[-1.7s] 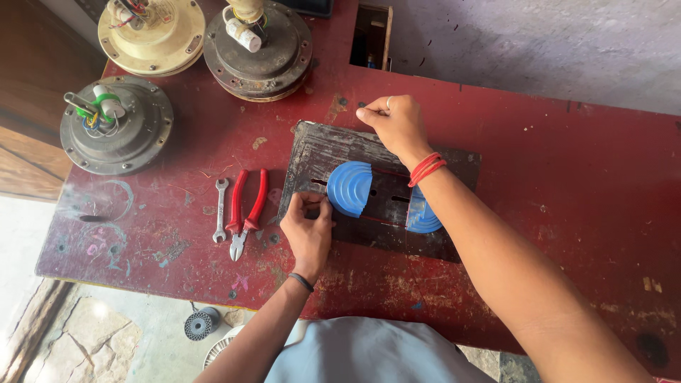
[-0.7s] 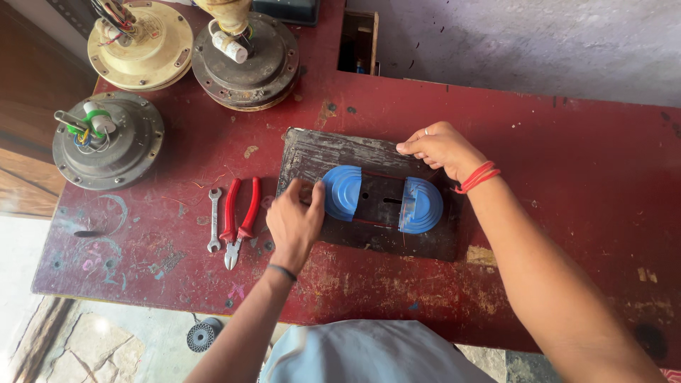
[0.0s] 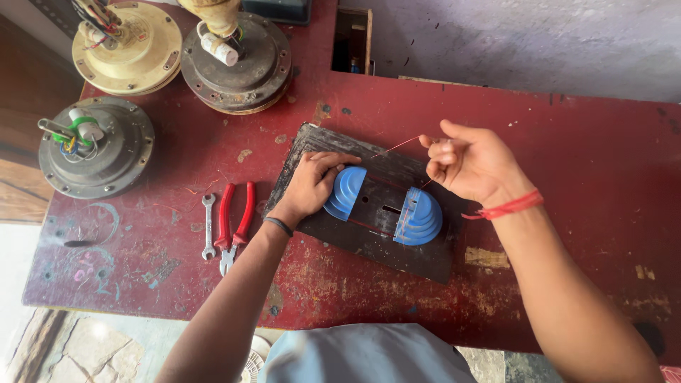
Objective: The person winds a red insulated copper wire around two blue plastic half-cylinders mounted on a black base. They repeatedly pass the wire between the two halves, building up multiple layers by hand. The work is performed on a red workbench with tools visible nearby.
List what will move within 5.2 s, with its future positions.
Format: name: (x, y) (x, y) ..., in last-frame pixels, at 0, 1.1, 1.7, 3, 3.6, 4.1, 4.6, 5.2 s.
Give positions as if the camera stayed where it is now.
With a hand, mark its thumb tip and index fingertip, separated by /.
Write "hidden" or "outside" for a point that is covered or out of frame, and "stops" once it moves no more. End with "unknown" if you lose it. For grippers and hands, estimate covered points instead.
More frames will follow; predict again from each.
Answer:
black base with two blue stepped half-cylinders: (375, 204) (373, 197) (376, 199) (372, 203) (359, 188) stops
red insulated copper wire: (404, 143) (384, 177) (385, 180) (381, 183) (367, 217) (391, 266) (454, 207) (305, 164)
left hand: (339, 166)/(355, 159) (332, 172)/(350, 159) (338, 163)/(342, 156) (355, 209)/(332, 171) (380, 251)/(398, 228) (387, 256)/(380, 249) (382, 245)/(378, 242) (356, 223)/(348, 235)
right hand: (442, 123)/(426, 136) (453, 180)/(456, 179) (442, 226)/(444, 227) (413, 257)/(415, 248) (385, 250)/(402, 246) (401, 294)/(390, 286) (499, 237)/(468, 227) (316, 159)/(312, 157)

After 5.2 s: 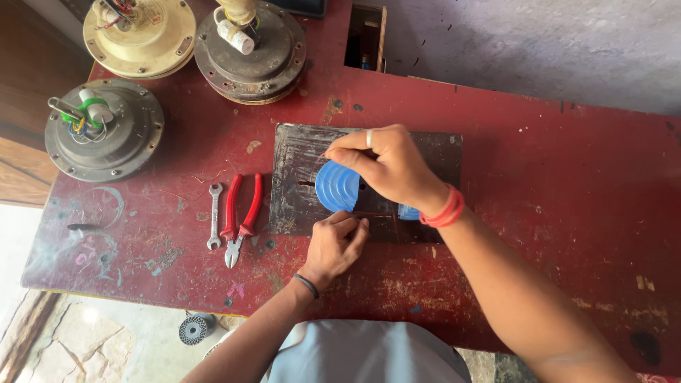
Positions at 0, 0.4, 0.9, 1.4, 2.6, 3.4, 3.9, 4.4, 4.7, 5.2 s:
red insulated copper wire: (321, 159) (318, 154) (325, 147) (335, 139) (377, 139) (378, 137) (389, 163) (462, 224) (461, 233) (388, 168)
left hand: (366, 221)/(356, 232) (329, 212)/(322, 207) (316, 199)/(313, 193) (320, 189)/(326, 151) (307, 170)/(326, 150) (347, 199)/(349, 153) (355, 203)/(348, 153) (358, 203)/(347, 153) (365, 222)/(349, 154) (367, 215)/(348, 151)
right hand: (336, 154)/(331, 151) (328, 145)/(323, 147) (338, 138)/(335, 147) (353, 127)/(347, 138) (405, 127)/(394, 139) (405, 133)/(395, 139) (423, 133)/(408, 141) (470, 148)/(464, 154) (467, 163)/(459, 171) (455, 197)/(451, 202)

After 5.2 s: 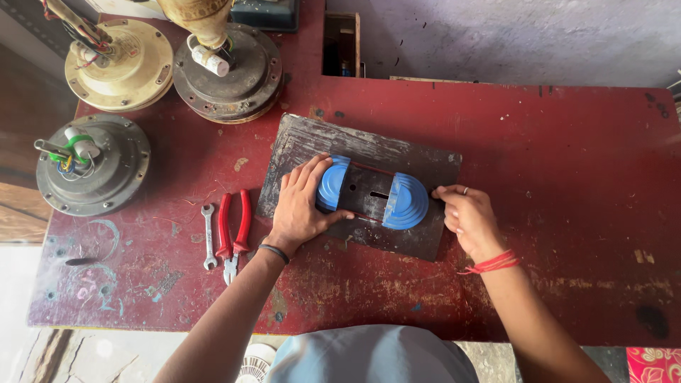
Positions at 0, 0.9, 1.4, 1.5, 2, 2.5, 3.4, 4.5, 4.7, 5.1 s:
red insulated copper wire: (372, 169) (367, 164) (364, 211) (364, 210) (364, 215) (363, 212) (422, 224) (362, 204) stops
left hand: (354, 219)/(328, 158) (358, 213)/(320, 158) (344, 221)/(331, 203) (353, 237)/(353, 225) (363, 245)/(376, 230) (369, 247)/(373, 234) (365, 234)/(366, 230) (340, 215)/(336, 216) (326, 211)/(322, 216) (319, 208)/(311, 207)
right hand: (442, 191)/(438, 195) (419, 232)/(418, 216) (393, 244)/(416, 215) (393, 242)/(417, 213) (354, 268)/(376, 236) (355, 278)/(370, 243) (470, 257)/(442, 243) (321, 156)/(312, 167) (320, 158)/(312, 170) (320, 162)/(313, 174)

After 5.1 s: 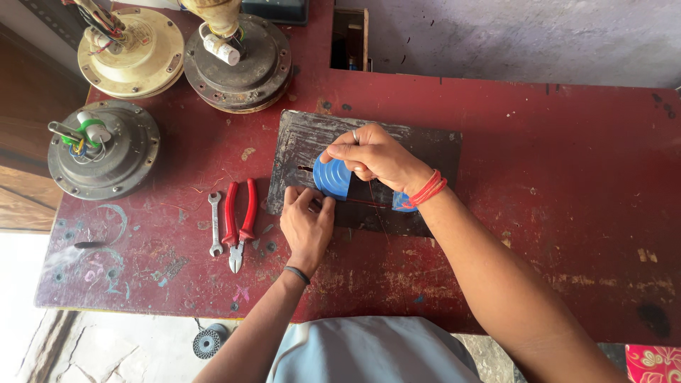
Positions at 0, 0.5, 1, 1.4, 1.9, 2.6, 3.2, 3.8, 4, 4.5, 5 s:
red insulated copper wire: (371, 196) (373, 195) (374, 195) (381, 204) (390, 222) (394, 221) (390, 179) (383, 177) (383, 178) (393, 163) (465, 234)
left hand: (328, 198)/(320, 197) (317, 180)/(324, 138) (311, 175)/(326, 139) (310, 168)/(310, 165) (315, 164)/(328, 146) (314, 156)/(324, 138) (325, 152)/(330, 136) (325, 155)/(337, 136) stops
right hand: (332, 150)/(325, 163) (333, 149)/(325, 157) (334, 146)/(328, 158) (330, 148)/(334, 156) (336, 147)/(340, 146) (334, 134)/(342, 138) (355, 126)/(363, 136) (379, 121)/(370, 131) (390, 127)/(378, 140) (444, 186)/(413, 197) (492, 136)/(481, 140)

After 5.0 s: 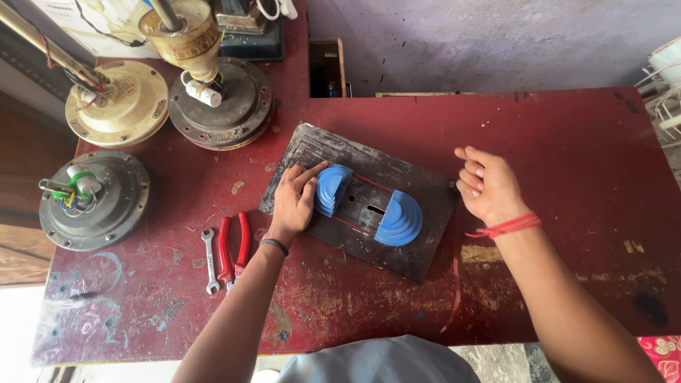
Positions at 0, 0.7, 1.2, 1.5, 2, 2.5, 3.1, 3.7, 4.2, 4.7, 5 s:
black base with two blue stepped half-cylinders: (360, 202) (362, 197) (362, 200) (361, 200) (360, 201) (358, 205) (370, 191) (373, 190) (341, 200) (343, 194) (342, 195)
red insulated copper wire: (455, 245) (373, 180) (375, 181) (374, 182) (366, 180) (376, 227) (391, 209) (393, 210) (352, 226) (360, 217) (359, 220)
red-handled cutting pliers: (233, 260) (233, 260) (233, 260) (233, 260) (233, 260) (231, 253) (227, 259) (227, 259) (209, 267) stops
small steel open-ended wrench: (210, 261) (210, 261) (210, 261) (210, 261) (210, 261) (210, 261) (210, 261) (210, 261) (187, 272) stops
left hand: (312, 181)/(325, 163) (319, 213)/(324, 157) (337, 217)/(327, 156) (337, 220)/(324, 161) (304, 217)/(270, 174) (298, 190)/(300, 187) (306, 180)/(306, 179) (312, 188)/(274, 165) (277, 189)/(251, 164) (308, 249)/(323, 240) (314, 252)/(318, 242)
right hand: (469, 149)/(460, 153) (450, 217)/(443, 221) (446, 223)/(445, 217) (442, 228)/(440, 221) (444, 186)/(442, 181) (444, 187)/(442, 182) (415, 232)/(417, 220) (331, 273)/(358, 238) (291, 308)/(314, 259) (305, 289)/(323, 255) (312, 283)/(327, 247)

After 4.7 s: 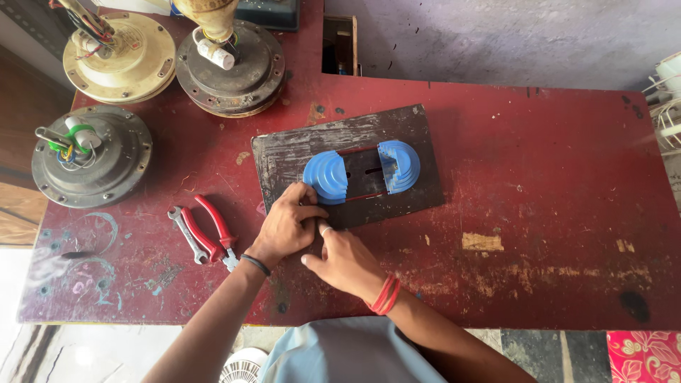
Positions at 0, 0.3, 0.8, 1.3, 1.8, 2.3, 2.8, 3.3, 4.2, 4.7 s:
red insulated copper wire: (365, 196) (363, 198) (380, 240) (370, 128) (401, 198) (398, 220) (395, 228) (387, 234) (391, 243) (383, 243)
left hand: (310, 222)/(326, 215) (317, 226)/(322, 216) (320, 219)/(321, 211) (313, 206)/(310, 203) (298, 179)/(298, 185) (295, 164)/(291, 172) (301, 161)/(284, 161) (295, 178)/(306, 156) (346, 204)/(322, 149) (349, 206)/(325, 155)
right hand: (306, 260)/(324, 230) (313, 255)/(328, 223) (459, 307)/(420, 288) (413, 109)/(405, 113) (384, 98)/(383, 106) (393, 122)/(396, 125) (404, 134)/(407, 135) (416, 155)/(419, 157) (420, 201)/(421, 197) (403, 200)/(416, 181)

